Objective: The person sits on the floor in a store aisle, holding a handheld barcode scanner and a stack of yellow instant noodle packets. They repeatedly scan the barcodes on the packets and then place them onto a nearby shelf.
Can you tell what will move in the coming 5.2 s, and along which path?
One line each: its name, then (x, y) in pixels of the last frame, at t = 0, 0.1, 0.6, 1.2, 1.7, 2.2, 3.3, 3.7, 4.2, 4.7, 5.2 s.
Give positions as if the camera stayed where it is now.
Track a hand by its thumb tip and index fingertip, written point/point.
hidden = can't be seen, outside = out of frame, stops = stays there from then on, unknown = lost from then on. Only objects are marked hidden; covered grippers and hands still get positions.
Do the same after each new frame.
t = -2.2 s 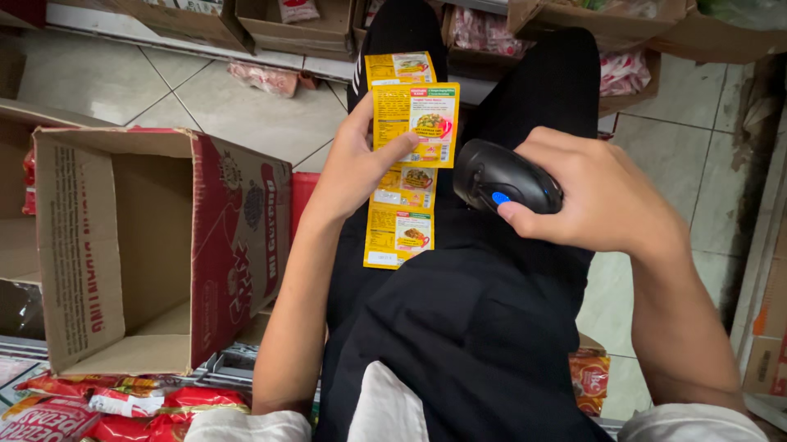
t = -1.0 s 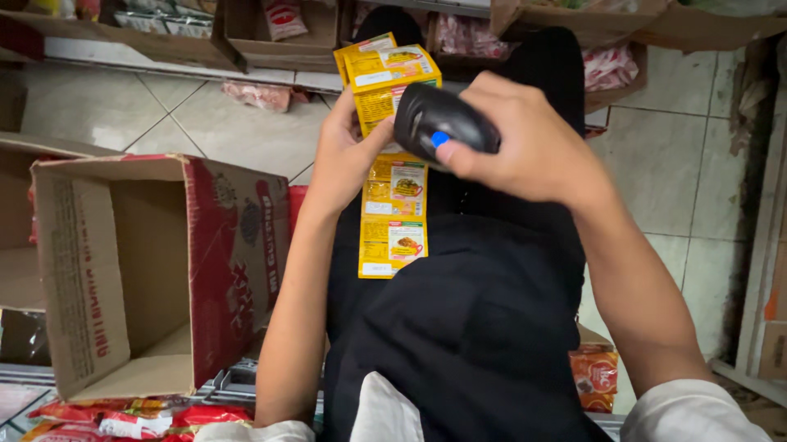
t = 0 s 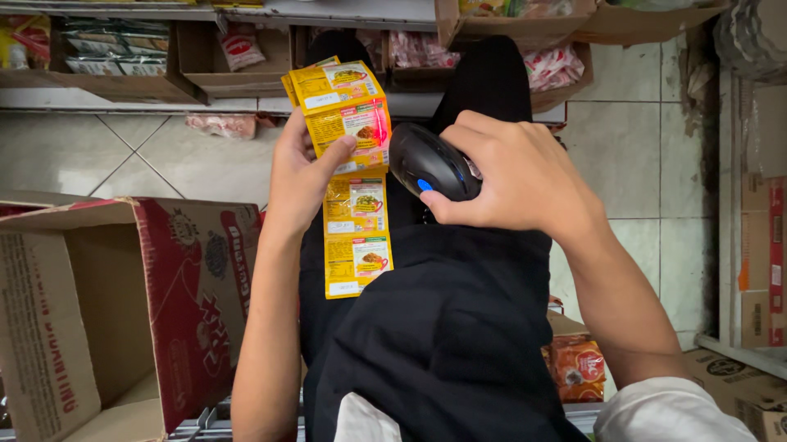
black handheld barcode scanner: (433, 165) (435, 165) (435, 173) (447, 137) (427, 171) (448, 176) (411, 170) (426, 175) (440, 179) (419, 189) (444, 155)
left hand: (351, 139)/(341, 107) (351, 138)/(341, 107) (348, 136)/(337, 102) (364, 169)/(360, 132) (362, 142)/(350, 105) (363, 146)/(350, 112) (351, 138)/(346, 107) (350, 137)/(345, 108) (350, 136)/(345, 109) (355, 137)/(351, 106) (375, 181)/(347, 103)
right hand: (431, 203)/(449, 150) (432, 203)/(452, 150) (439, 210)/(447, 165) (488, 126)/(427, 137) (432, 198)/(435, 167) (449, 207)/(462, 172) (417, 201)/(429, 167) (427, 210)/(436, 161) (440, 213)/(454, 167) (429, 215)/(413, 175) (476, 151)/(429, 164)

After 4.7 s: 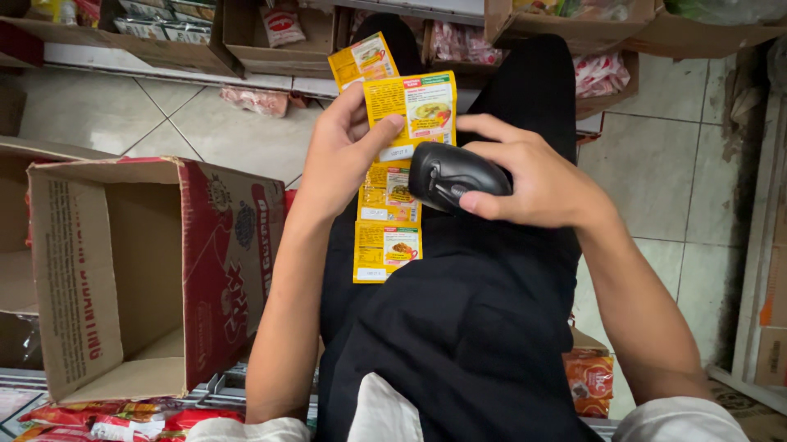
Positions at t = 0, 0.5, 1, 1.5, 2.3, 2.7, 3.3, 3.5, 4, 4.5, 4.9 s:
strip of yellow Masako sachets: (398, 145) (398, 142) (395, 149) (391, 147) (390, 145) (391, 138) (388, 144) (389, 144) (388, 145) (387, 137) (384, 125)
black handheld barcode scanner: (457, 179) (487, 147) (476, 137) (467, 182) (479, 173) (452, 154) (455, 148) (444, 170) (478, 169) (444, 171) (455, 129)
left hand: (398, 121)/(397, 90) (414, 166)/(394, 85) (404, 134)/(406, 108) (406, 140)/(393, 100) (404, 136)/(393, 96) (398, 144)/(381, 80) (392, 123)/(393, 99) (394, 123)/(395, 100) (390, 118)/(391, 98) (372, 108)/(369, 74) (393, 152)/(387, 115)
right hand: (465, 206)/(452, 165) (523, 145)/(469, 156) (495, 146)/(478, 138) (467, 213)/(480, 179) (482, 210)/(494, 173) (467, 164)/(451, 155) (462, 167)/(459, 136) (448, 202)/(458, 168) (476, 199)/(493, 165) (453, 182)/(435, 160) (479, 128)/(447, 139)

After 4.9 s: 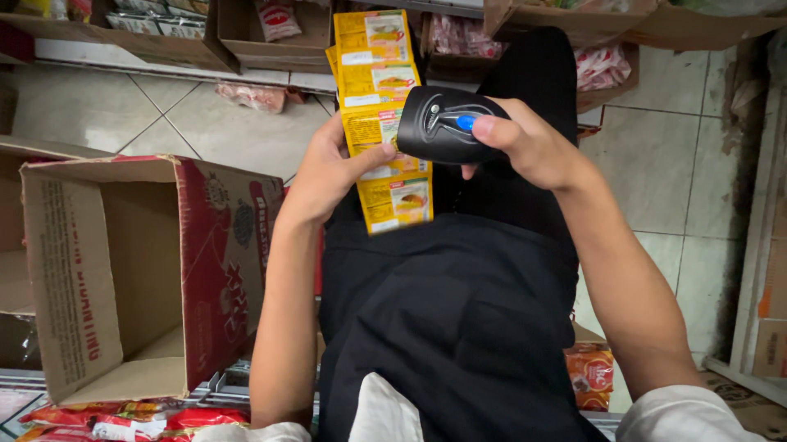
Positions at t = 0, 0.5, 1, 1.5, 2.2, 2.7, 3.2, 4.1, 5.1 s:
black handheld barcode scanner: (453, 125) (436, 170) (460, 168) (466, 167) (439, 159) (452, 125) (457, 183) (481, 180) (454, 186)
left hand: (391, 150)/(385, 114) (391, 140)/(383, 103) (392, 144)/(383, 104) (394, 144)/(384, 104) (385, 143)/(376, 89) (396, 167)/(399, 133) (403, 171)/(397, 121) (398, 164)/(389, 117) (397, 165)/(389, 104)
right hand: (476, 123)/(445, 136) (436, 208)/(446, 169) (457, 202)/(468, 161) (464, 202)/(474, 163) (447, 164)/(428, 158) (477, 123)/(452, 148) (458, 217)/(471, 181) (477, 214)/(495, 177) (464, 205)/(447, 177)

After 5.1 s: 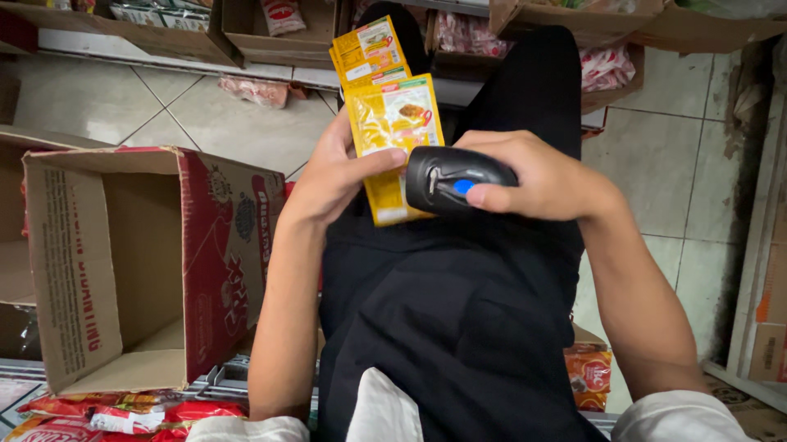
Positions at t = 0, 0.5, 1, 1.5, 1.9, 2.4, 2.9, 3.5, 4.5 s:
strip of yellow Masako sachets: (393, 120) (398, 121) (396, 119) (393, 115) (392, 114) (392, 114) (384, 110) (392, 89) (384, 30)
black handheld barcode scanner: (459, 182) (473, 147) (459, 197) (482, 183) (490, 182) (490, 180) (456, 148) (494, 50) (467, 31)
left hand: (401, 159)/(394, 97) (406, 179)/(404, 131) (400, 160)/(395, 110) (396, 156)/(389, 105) (396, 154)/(389, 104) (397, 153)/(390, 103) (384, 162)/(384, 122) (367, 111)/(335, 36) (381, 23)/outside
right hand: (469, 201)/(452, 172) (482, 156)/(470, 153) (462, 231)/(465, 194) (481, 220)/(494, 186) (489, 217)/(503, 181) (493, 217)/(500, 180) (477, 147)/(444, 153) (549, 16)/(454, 60) (461, 26)/(438, 52)

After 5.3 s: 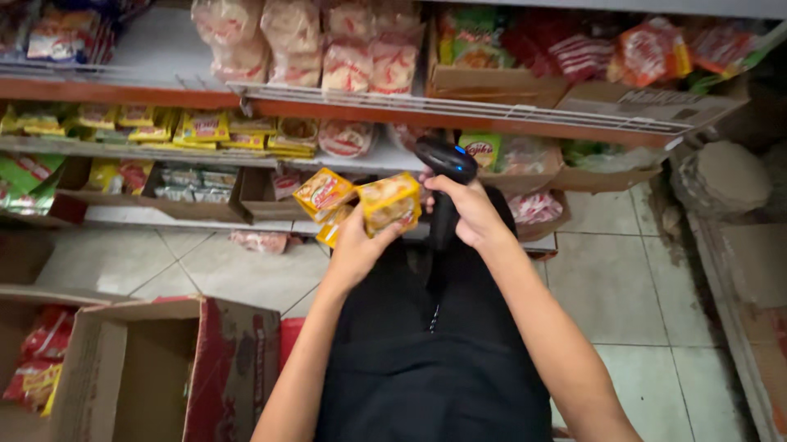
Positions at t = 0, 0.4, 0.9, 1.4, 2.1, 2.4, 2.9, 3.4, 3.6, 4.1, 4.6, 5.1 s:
strip of yellow Masako sachets: (366, 206) (367, 160) (372, 95) (372, 93) (323, 114) (292, 151) (286, 179) (284, 190) (282, 193) (281, 204) (275, 204) (285, 221)
black handheld barcode scanner: (445, 172) (464, 40) (448, 38) (451, 42) (460, 39) (460, 39) hidden hidden hidden hidden hidden hidden
left hand: (399, 226)/(388, 197) (385, 149)/(377, 120) (381, 63)/(376, 36) (381, 58)/(378, 30) (276, 63)/(297, 26) (246, 108)/(250, 82) (264, 133)/(274, 130) (274, 178)/(267, 152) (280, 187)/(267, 156) (265, 180)/(270, 169) (247, 182)/(254, 175) (263, 190)/(265, 187)
right hand: (430, 183)/(427, 175) (456, 77)/(472, 54) (445, 70)/(463, 45) (444, 71)/(450, 33) (337, 128)/(328, 113) (333, 196)/(322, 184) (300, 172)/(288, 163) (288, 160)/(273, 156) (289, 160)/(274, 153) (288, 164)/(282, 165) (290, 163)/(288, 158) (284, 187)/(282, 179)

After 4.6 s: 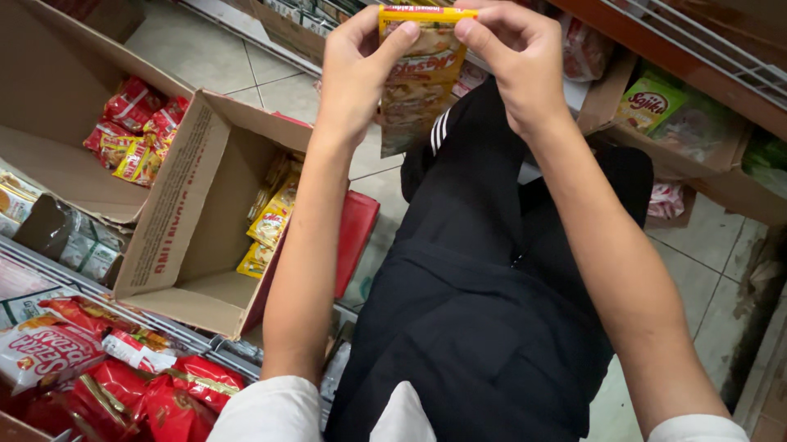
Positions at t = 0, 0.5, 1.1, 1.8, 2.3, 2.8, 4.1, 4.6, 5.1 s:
strip of yellow Masako sachets: (421, 71) (417, 97) (416, 80) (417, 99) (435, 86) (428, 87) (497, 147) (647, 1) hidden
left hand: (412, 27)/(419, 23) (418, 48)/(416, 45) (405, 48)/(402, 46) (371, 65)/(365, 48) (440, 96)/(418, 61) (429, 95)/(411, 76) (502, 142)/(503, 84) outside unknown
right hand: (464, 30)/(464, 22) (440, 56)/(441, 46) (419, 117)/(416, 85) (450, 130)/(454, 101) (471, 62)/(454, 42) (451, 99)/(451, 53) (518, 141)/(523, 96) (660, 3)/outside unknown

